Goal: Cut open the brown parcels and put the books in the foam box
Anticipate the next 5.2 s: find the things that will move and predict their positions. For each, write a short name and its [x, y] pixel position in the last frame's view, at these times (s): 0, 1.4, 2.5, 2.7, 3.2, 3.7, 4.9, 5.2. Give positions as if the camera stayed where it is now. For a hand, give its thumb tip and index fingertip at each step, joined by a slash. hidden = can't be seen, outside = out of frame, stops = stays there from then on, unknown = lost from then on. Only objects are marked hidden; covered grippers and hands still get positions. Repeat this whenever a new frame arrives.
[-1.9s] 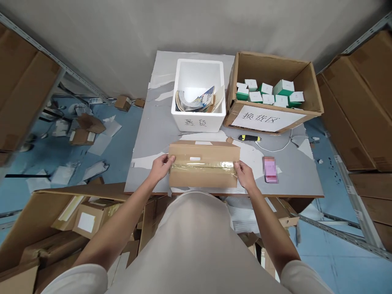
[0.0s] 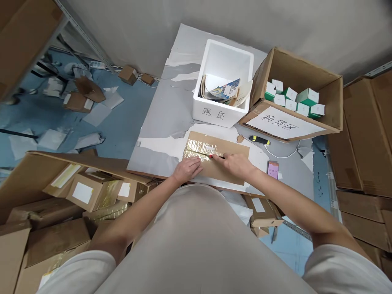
brown cardboard parcel: [216, 158] [217, 158] [219, 157] [215, 156] [217, 144] [219, 144] [211, 149] [210, 149]
red and black utility knife: [215, 157] [268, 174] [272, 189] [260, 186] [260, 140] [253, 139] [257, 146] [259, 169]
left hand: [202, 169]/[203, 165] [214, 181]/[212, 150] [209, 156]/[201, 136] [193, 133]/[190, 126] [188, 143]/[184, 142] [201, 169]/[196, 165] [188, 157]/[178, 141] [210, 170]/[206, 142]
right hand: [229, 161]/[214, 156] [260, 180]/[257, 170] [264, 190]/[261, 184] [253, 185]/[251, 182] [255, 139]/[253, 140] [247, 140]/[246, 138] [251, 146]/[247, 142] [251, 168]/[251, 158]

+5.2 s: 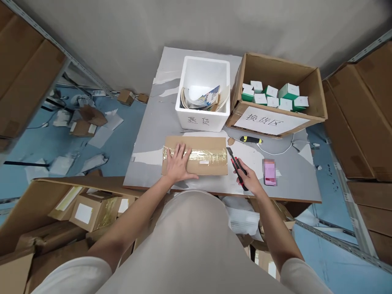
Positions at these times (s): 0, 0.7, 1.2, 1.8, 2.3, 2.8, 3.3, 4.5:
brown cardboard parcel: [195, 156] [194, 157] [196, 156] [201, 158] [200, 158] [200, 159] [201, 159] [201, 148]
red and black utility knife: [238, 169] [241, 178] [241, 174] [239, 157] [235, 153] [231, 179] [237, 157] [194, 144]
left hand: [198, 177]/[191, 149] [197, 173]/[190, 149] [181, 173]/[164, 155] [172, 145]/[173, 150] [175, 146]/[177, 146] [176, 178]/[177, 171] [172, 153]/[173, 157] [186, 161]/[188, 155]
right hand: [238, 169]/[239, 159] [240, 181]/[237, 170] [240, 178]/[239, 173] [239, 157]/[239, 157] [234, 153]/[233, 152] [229, 179]/[231, 174] [237, 157]/[235, 156] [203, 146]/[197, 142]

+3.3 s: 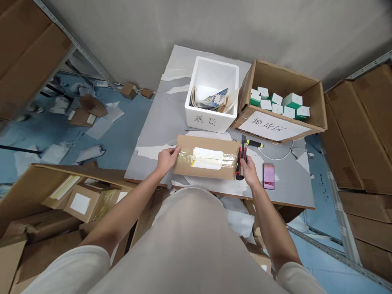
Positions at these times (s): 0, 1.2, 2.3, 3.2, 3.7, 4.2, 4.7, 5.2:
brown cardboard parcel: [206, 158] [207, 147] [215, 149] [213, 148] [210, 151] [205, 160] [206, 159] [204, 154]
red and black utility knife: [241, 158] [201, 142] [250, 170] [252, 181] [244, 163] [231, 133] [236, 182] [237, 175]
left hand: [179, 149]/[179, 153] [192, 158]/[194, 153] [208, 167]/[205, 144] [210, 166]/[208, 141] [185, 132]/[186, 132] [182, 175]/[179, 179] [195, 142]/[191, 132] [186, 136]/[179, 132]
right hand: [241, 158]/[240, 157] [210, 144]/[204, 141] [252, 171]/[253, 162] [255, 187]/[254, 175] [245, 161]/[243, 161] [221, 133]/[222, 132] [240, 179]/[235, 178] [240, 175]/[237, 172]

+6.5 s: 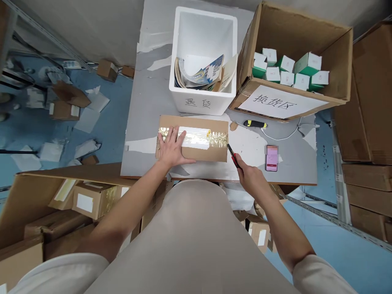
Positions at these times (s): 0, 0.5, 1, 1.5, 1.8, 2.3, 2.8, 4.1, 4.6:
brown cardboard parcel: [193, 139] [192, 140] [193, 142] [193, 144] [193, 137] [192, 143] [187, 153] [189, 153] [192, 148]
red and black utility knife: [235, 159] [242, 165] [237, 159] [237, 168] stops
left hand: [194, 161]/[186, 132] [194, 160]/[186, 132] [191, 163]/[190, 148] [193, 162]/[190, 151] [193, 163]/[190, 149] [180, 130]/[167, 114] [170, 161]/[174, 132] [164, 168]/[157, 130] [172, 166]/[160, 132]
right hand: [241, 169]/[237, 154] [244, 176]/[245, 160] [233, 170]/[236, 158] [212, 131]/[211, 123] [216, 108]/[222, 100] [214, 158]/[209, 137] [211, 172]/[207, 152] [208, 177]/[228, 151] [195, 149]/[209, 135]

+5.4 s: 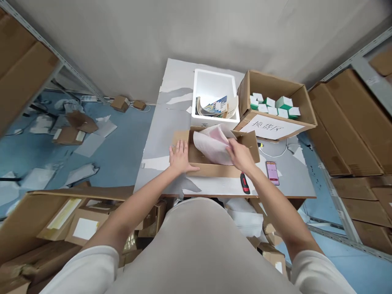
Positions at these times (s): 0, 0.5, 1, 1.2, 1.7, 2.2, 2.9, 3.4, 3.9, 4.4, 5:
brown cardboard parcel: [214, 155] [190, 142] stops
pink children's book: [214, 145] [240, 144] [214, 152] [210, 142] [237, 121] [236, 150] [232, 147] [244, 147] [241, 138] [242, 137] [254, 147]
white foam wrapping sheet: [212, 145] [249, 145] [196, 149] [183, 148] [165, 177] [156, 175] stops
left hand: [199, 169]/[187, 142] [224, 211]/[211, 159] [196, 167]/[200, 166] [180, 157]/[184, 155] [163, 186]/[157, 176] [209, 149]/[210, 149] [202, 163]/[205, 158] [212, 162]/[213, 155] [209, 153]/[225, 149] [222, 167]/[218, 158] [237, 164]/[240, 158]
right hand: [229, 147]/[227, 145] [246, 174]/[248, 160] [228, 162]/[231, 148] [232, 155]/[229, 149] [263, 137]/[261, 126] [254, 129]/[247, 122] [269, 117]/[265, 111] [293, 105]/[274, 103] [271, 111]/[267, 102] [280, 107]/[270, 107] unknown

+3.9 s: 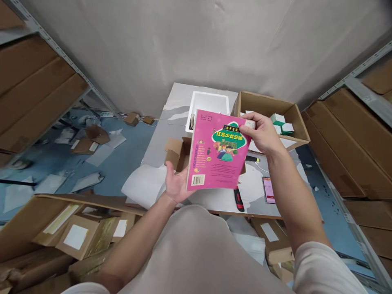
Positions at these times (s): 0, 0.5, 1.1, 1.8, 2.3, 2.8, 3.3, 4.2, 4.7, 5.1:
brown cardboard parcel: [181, 154] [181, 154] [181, 154] [181, 154] [181, 154] [181, 154] [181, 154] [213, 172] [273, 211] outside
pink children's book: [219, 151] [222, 151] [236, 160] [220, 159] [216, 148] [212, 130] [210, 117] [210, 117] hidden hidden
white foam wrapping sheet: [146, 185] [146, 185] [146, 185] [146, 185] [146, 185] [149, 183] [150, 179] [178, 176] [242, 179] hidden
left hand: [182, 164]/[204, 161] [201, 179]/[201, 170] [214, 176]/[219, 170] [195, 183]/[197, 178] [185, 172]/[187, 168] [164, 187]/[154, 180] [155, 180]/[157, 180] [183, 184]/[179, 175] [242, 211]/[241, 190] unknown
right hand: [238, 127]/[239, 120] [251, 124]/[245, 123] unknown

